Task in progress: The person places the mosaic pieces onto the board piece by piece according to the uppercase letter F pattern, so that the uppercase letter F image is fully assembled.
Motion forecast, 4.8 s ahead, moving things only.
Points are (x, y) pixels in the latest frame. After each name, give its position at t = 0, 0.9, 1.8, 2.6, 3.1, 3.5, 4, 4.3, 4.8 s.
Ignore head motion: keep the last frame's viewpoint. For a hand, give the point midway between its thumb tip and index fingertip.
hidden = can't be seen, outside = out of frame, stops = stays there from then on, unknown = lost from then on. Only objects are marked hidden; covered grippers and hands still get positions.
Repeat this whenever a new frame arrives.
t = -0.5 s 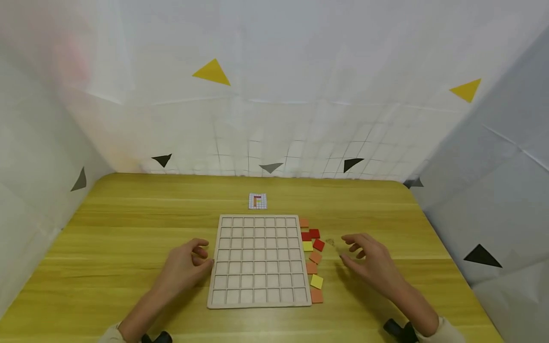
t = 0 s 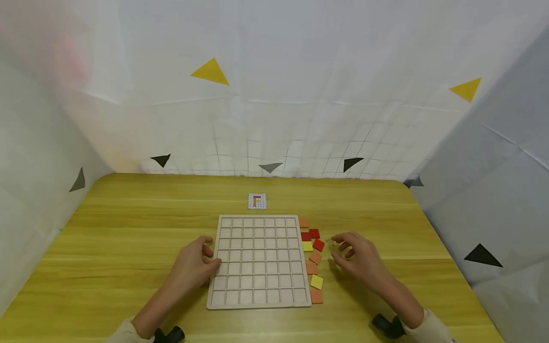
red square mosaic tile: (318, 245) (318, 244) (318, 244) (320, 241) (313, 238) (306, 236) (294, 234) (287, 234) (280, 230)
right hand: (338, 248) (325, 247) (322, 246) (324, 243) (316, 240) (308, 239) (295, 236) (290, 236) (283, 233)

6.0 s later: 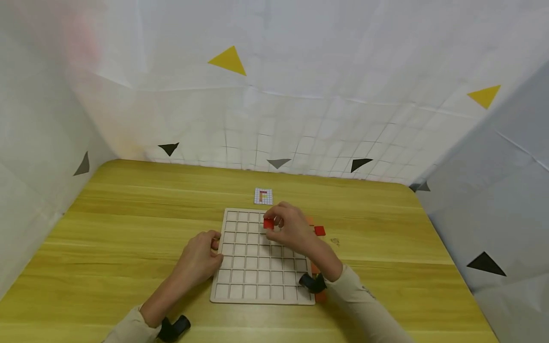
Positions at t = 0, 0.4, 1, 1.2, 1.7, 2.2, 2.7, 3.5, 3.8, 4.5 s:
red square mosaic tile: (269, 224) (263, 224) (258, 225) (257, 226) stops
right hand: (272, 227) (267, 226) (261, 228) (259, 228) (257, 228) (257, 229) (257, 228) (274, 227) (284, 228) (301, 230)

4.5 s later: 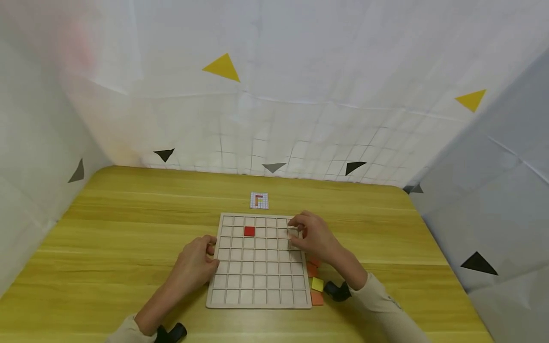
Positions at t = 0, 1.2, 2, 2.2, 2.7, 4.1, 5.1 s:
red square mosaic tile: hidden (315, 234) (315, 234) (316, 233) (316, 233) (303, 229) (290, 229)
right hand: (296, 233) (320, 235) (318, 236) (319, 238) (320, 237) (306, 232) (293, 232)

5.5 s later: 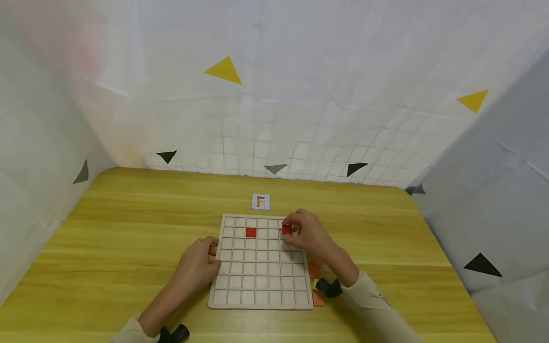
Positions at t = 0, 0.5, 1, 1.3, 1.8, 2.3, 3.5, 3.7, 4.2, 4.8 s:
red square mosaic tile: (287, 230) (280, 231) (275, 231) (273, 231) (267, 233) (264, 232) stops
right hand: (289, 232) (284, 234) (277, 234) (276, 234) (271, 235) (268, 234) (266, 235) (265, 235) (269, 231) (286, 227)

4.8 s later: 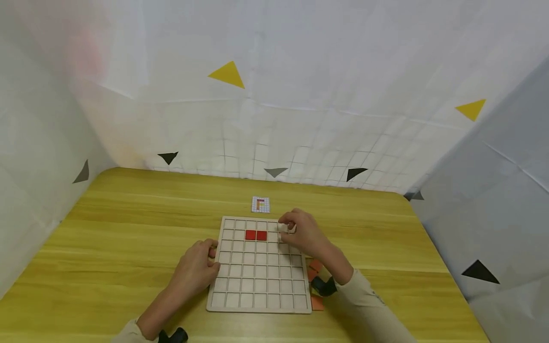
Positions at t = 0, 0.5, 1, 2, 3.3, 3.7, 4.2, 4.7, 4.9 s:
right hand: (285, 230) (297, 232) (304, 235) (313, 240) stops

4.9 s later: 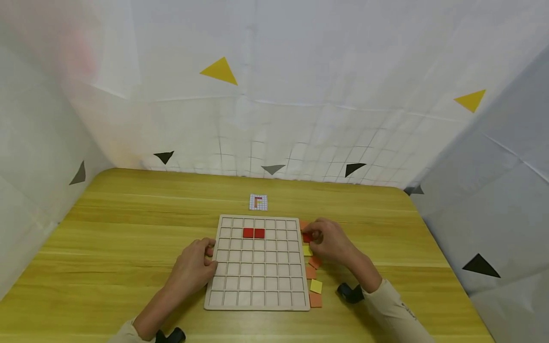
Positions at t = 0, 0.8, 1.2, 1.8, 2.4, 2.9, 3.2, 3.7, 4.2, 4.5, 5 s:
red square mosaic tile: (307, 238) (306, 236) (307, 234) (303, 232) (295, 231) (287, 231) (283, 230) (278, 231) (273, 231) stops
right hand: (313, 239) (312, 238) (312, 237) (306, 235) (298, 234) (290, 234) (287, 233) (282, 233) (277, 233) stops

